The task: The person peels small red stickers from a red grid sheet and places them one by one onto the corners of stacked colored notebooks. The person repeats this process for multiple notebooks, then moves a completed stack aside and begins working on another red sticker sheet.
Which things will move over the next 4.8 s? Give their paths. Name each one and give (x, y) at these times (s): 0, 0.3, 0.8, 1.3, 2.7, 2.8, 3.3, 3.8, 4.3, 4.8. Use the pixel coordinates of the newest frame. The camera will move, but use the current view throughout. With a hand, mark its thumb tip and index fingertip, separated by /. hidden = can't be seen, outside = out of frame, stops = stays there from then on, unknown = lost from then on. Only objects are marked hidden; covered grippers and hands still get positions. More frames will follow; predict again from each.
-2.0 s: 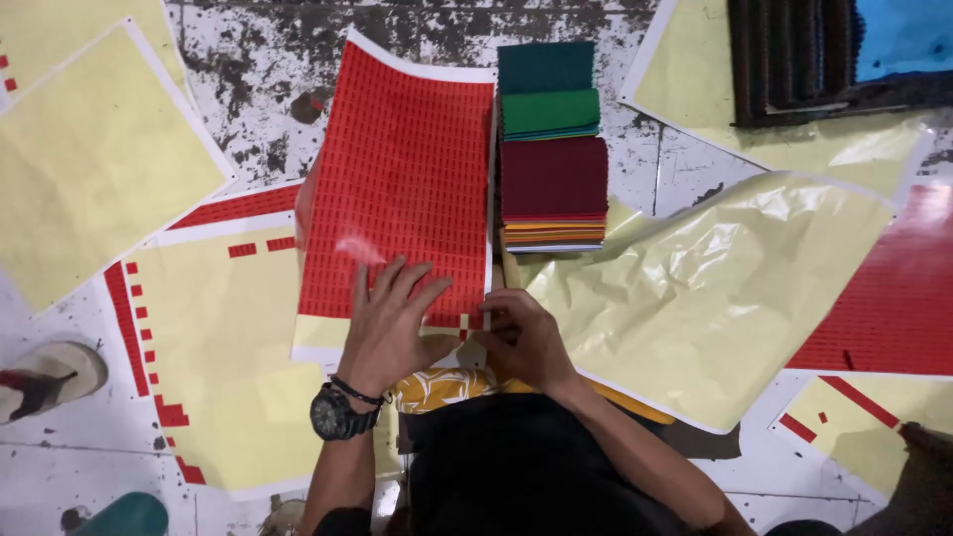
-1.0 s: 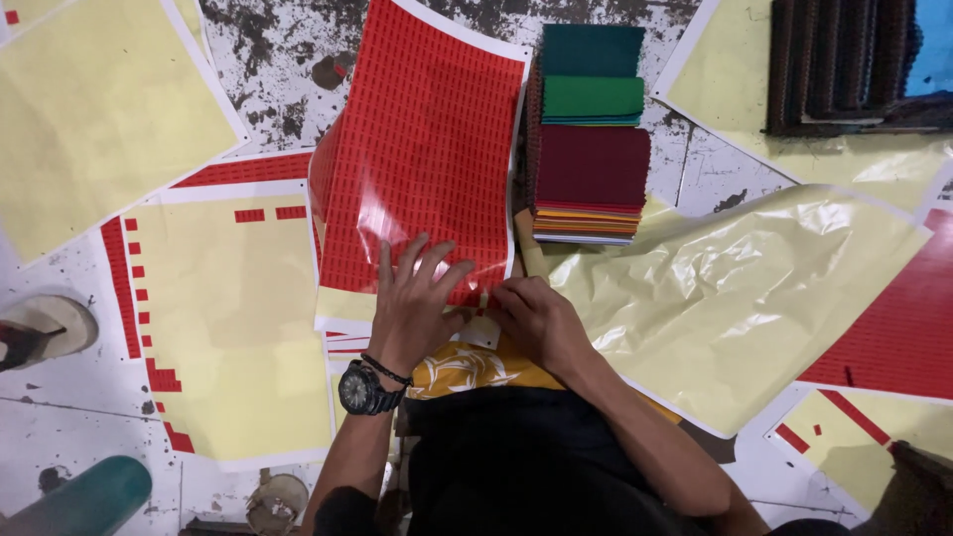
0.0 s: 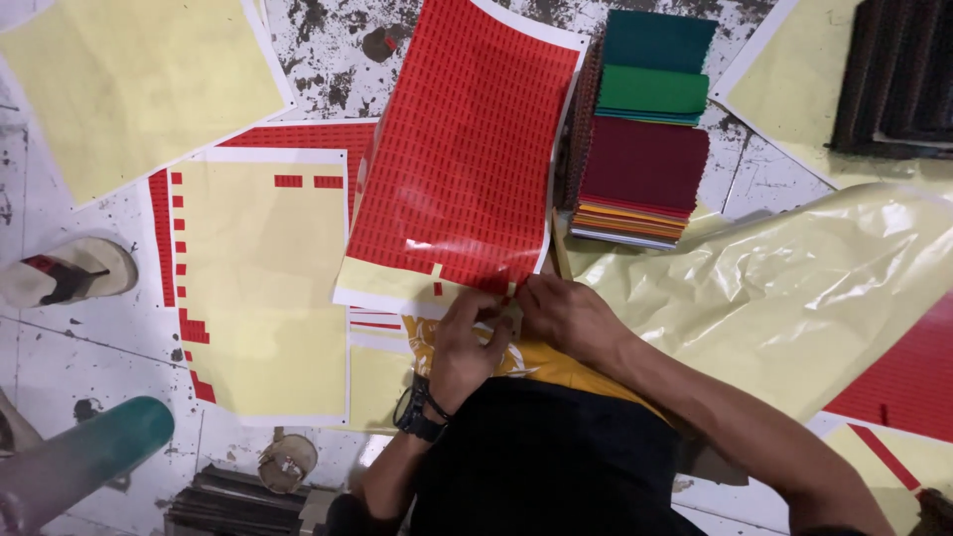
left hand: (506, 319)/(497, 304) (509, 317)/(500, 303) (490, 309)/(483, 291) (490, 305)/(482, 279) (477, 312)/(442, 274) (477, 310)/(443, 270) (485, 321)/(455, 275) (475, 319)/(458, 275) (484, 309)/(445, 273) (479, 297)/(466, 270)
right hand: (529, 301)/(529, 296) (532, 301)/(533, 300) (524, 308)/(523, 291) (527, 299)/(521, 290) (505, 311)/(509, 295) (507, 306)/(505, 300) (506, 306)/(511, 299) (509, 305)/(504, 298) (509, 310)/(513, 284) (501, 300)/(503, 288)

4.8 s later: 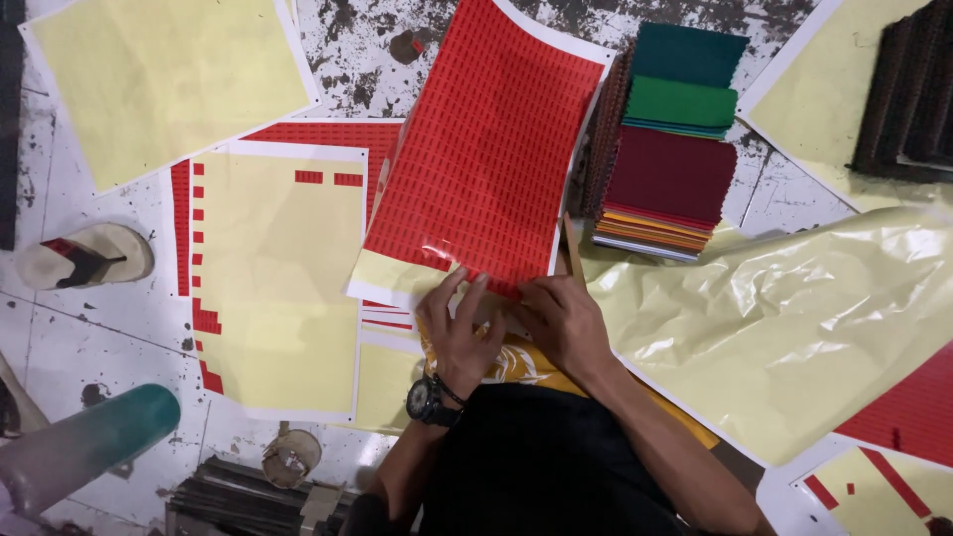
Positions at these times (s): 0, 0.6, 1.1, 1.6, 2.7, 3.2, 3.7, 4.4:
small red sticker: hidden hidden hidden hidden hidden (454, 357) (447, 346) (559, 326)
left hand: (496, 301)/(486, 274) (490, 298)/(489, 271) (496, 319)/(425, 289) (487, 295)/(463, 271) (433, 310)/(390, 278) (424, 303)/(402, 276) (414, 280)/(414, 253) (574, 244)/(608, 226)
right hand: (517, 306)/(520, 293) (518, 290)/(519, 291) (506, 315)/(503, 302) (505, 302)/(506, 292) (470, 378)/(457, 352) (501, 300)/(501, 286) (517, 275)/(521, 277) outside

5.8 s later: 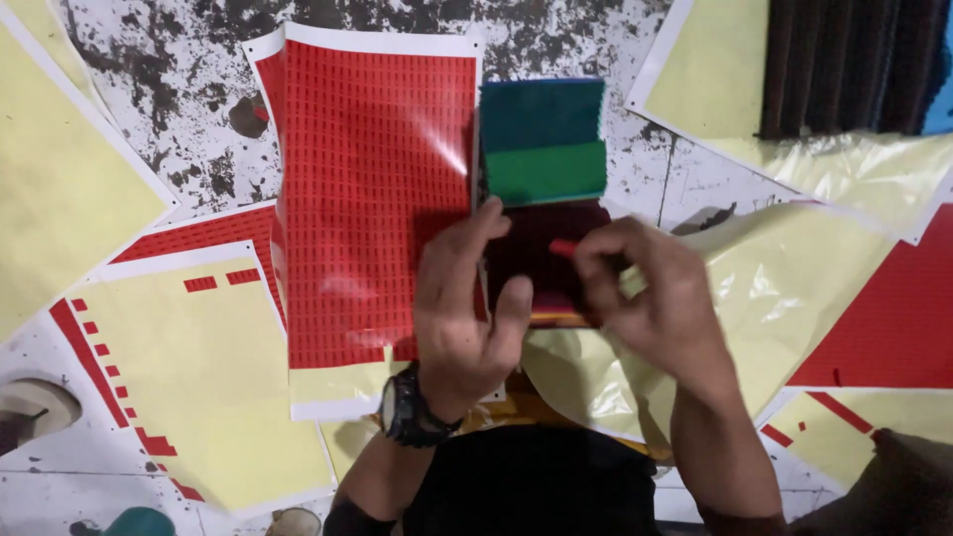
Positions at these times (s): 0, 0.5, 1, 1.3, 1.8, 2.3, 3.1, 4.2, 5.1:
small red sticker: (563, 247) (503, 104) (505, 102) (509, 102) hidden hidden hidden hidden hidden
small red sticker: hidden hidden hidden hidden (480, 114) (499, 146) hidden hidden (498, 106)
left hand: (519, 280)/(502, 211) (462, 142)/(472, 124) (452, 116)/(485, 102) (452, 142)/(495, 100) (439, 123)/(447, 64) (472, 128)/(490, 66) (475, 147)/(485, 75) (437, 122)/(448, 87) (435, 130)/(460, 99)
right hand: (580, 258)/(577, 255) (514, 101)/(517, 122) (517, 115)/(520, 116) (543, 105)/(540, 89) (546, 203)/(543, 179) (524, 120)/(520, 99) (523, 108)/(511, 106) (541, 82)/(544, 109) (523, 113)/(511, 114)

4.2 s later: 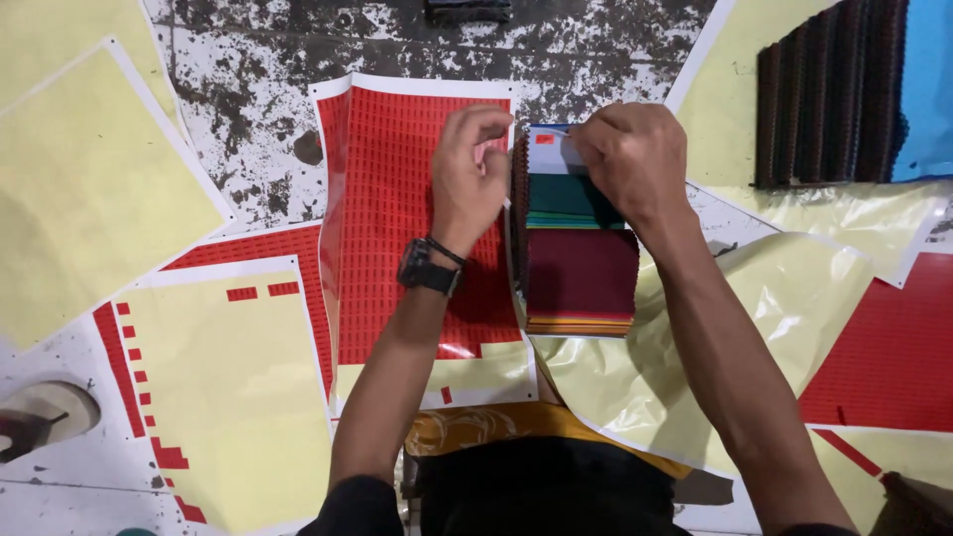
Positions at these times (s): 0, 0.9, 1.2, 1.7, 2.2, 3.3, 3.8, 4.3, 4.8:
left hand: (492, 149)/(507, 121) (492, 155)/(516, 131) (503, 156)/(534, 148) (477, 152)/(502, 119) (525, 152)/(544, 117) (514, 163)/(530, 159) (523, 112)/(526, 92) (582, 118)/(573, 80) (577, 126)/(547, 81)
right hand: (581, 122)/(581, 144) (565, 146)/(555, 146) (556, 145)/(549, 145) (578, 133)/(584, 150) (572, 168)/(563, 160) (568, 149)/(567, 124) (558, 192)/(554, 164) (551, 191)/(540, 180) (551, 193)/(544, 194)

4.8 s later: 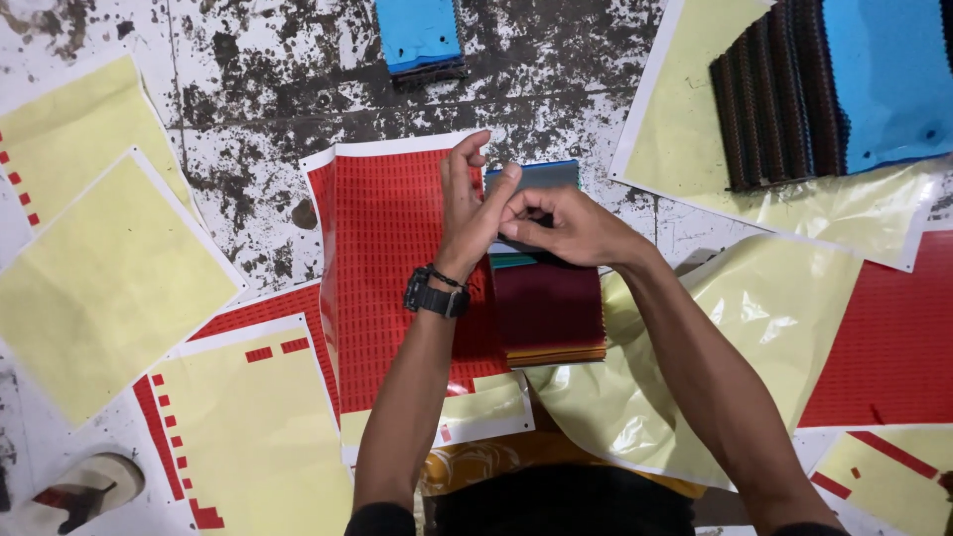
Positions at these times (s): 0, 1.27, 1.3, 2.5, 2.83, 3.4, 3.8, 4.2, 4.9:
left hand: (518, 169)/(489, 133) (469, 201)/(484, 191) (466, 201)/(482, 185) (467, 142)/(513, 127) (456, 174)/(454, 151) (494, 194)/(477, 166) (501, 192)/(483, 169) (467, 192)/(469, 171) (506, 238)/(510, 218)
right hand: (501, 233)/(498, 234) (525, 190)/(525, 175) (525, 190)/(528, 179) (500, 223)/(492, 221) (517, 189)/(510, 188) (514, 197)/(510, 187) (523, 190)/(523, 177) (531, 220)/(538, 211) (539, 250)/(538, 238)

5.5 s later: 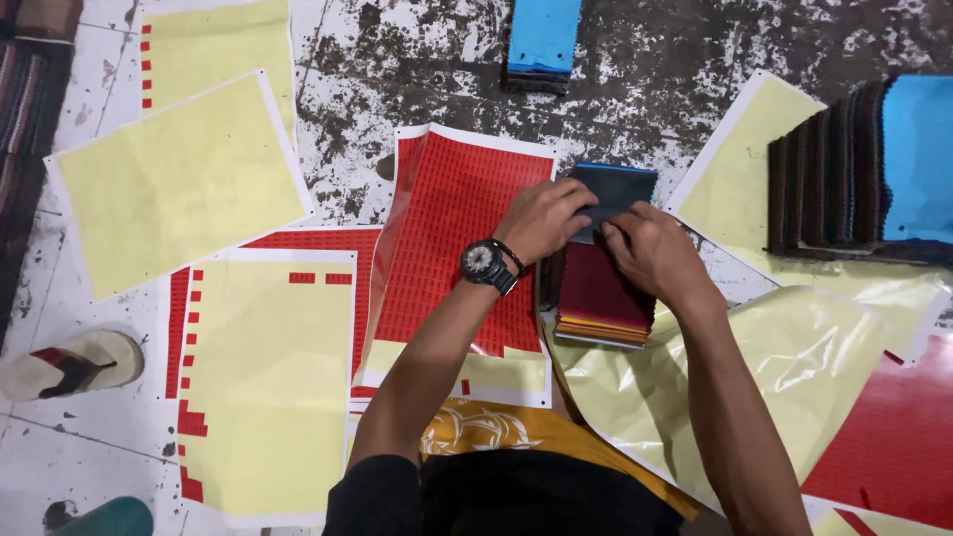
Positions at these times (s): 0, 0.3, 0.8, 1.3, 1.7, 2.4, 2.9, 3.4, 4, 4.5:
red grid sticker sheet: (465, 268) (465, 268) (465, 268) (471, 253) (453, 255) (456, 255) (453, 255) stops
left hand: (590, 217)/(594, 203) (592, 217)/(594, 204) (472, 331)/(475, 317) (457, 356)/(462, 334) (472, 381)/(470, 354) (445, 366)/(456, 360) (448, 364)/(459, 344) (454, 373)/(475, 344) (452, 370)/(473, 346) (439, 372)/(463, 339)
right hand: (606, 229)/(611, 231) (605, 231)/(607, 224) (516, 370)/(505, 350) (488, 361)/(491, 355) (465, 372)/(466, 365) (479, 359)/(481, 353) (495, 344)/(494, 343) (475, 363)/(475, 348) (497, 342)/(495, 346) (488, 352)/(493, 354)

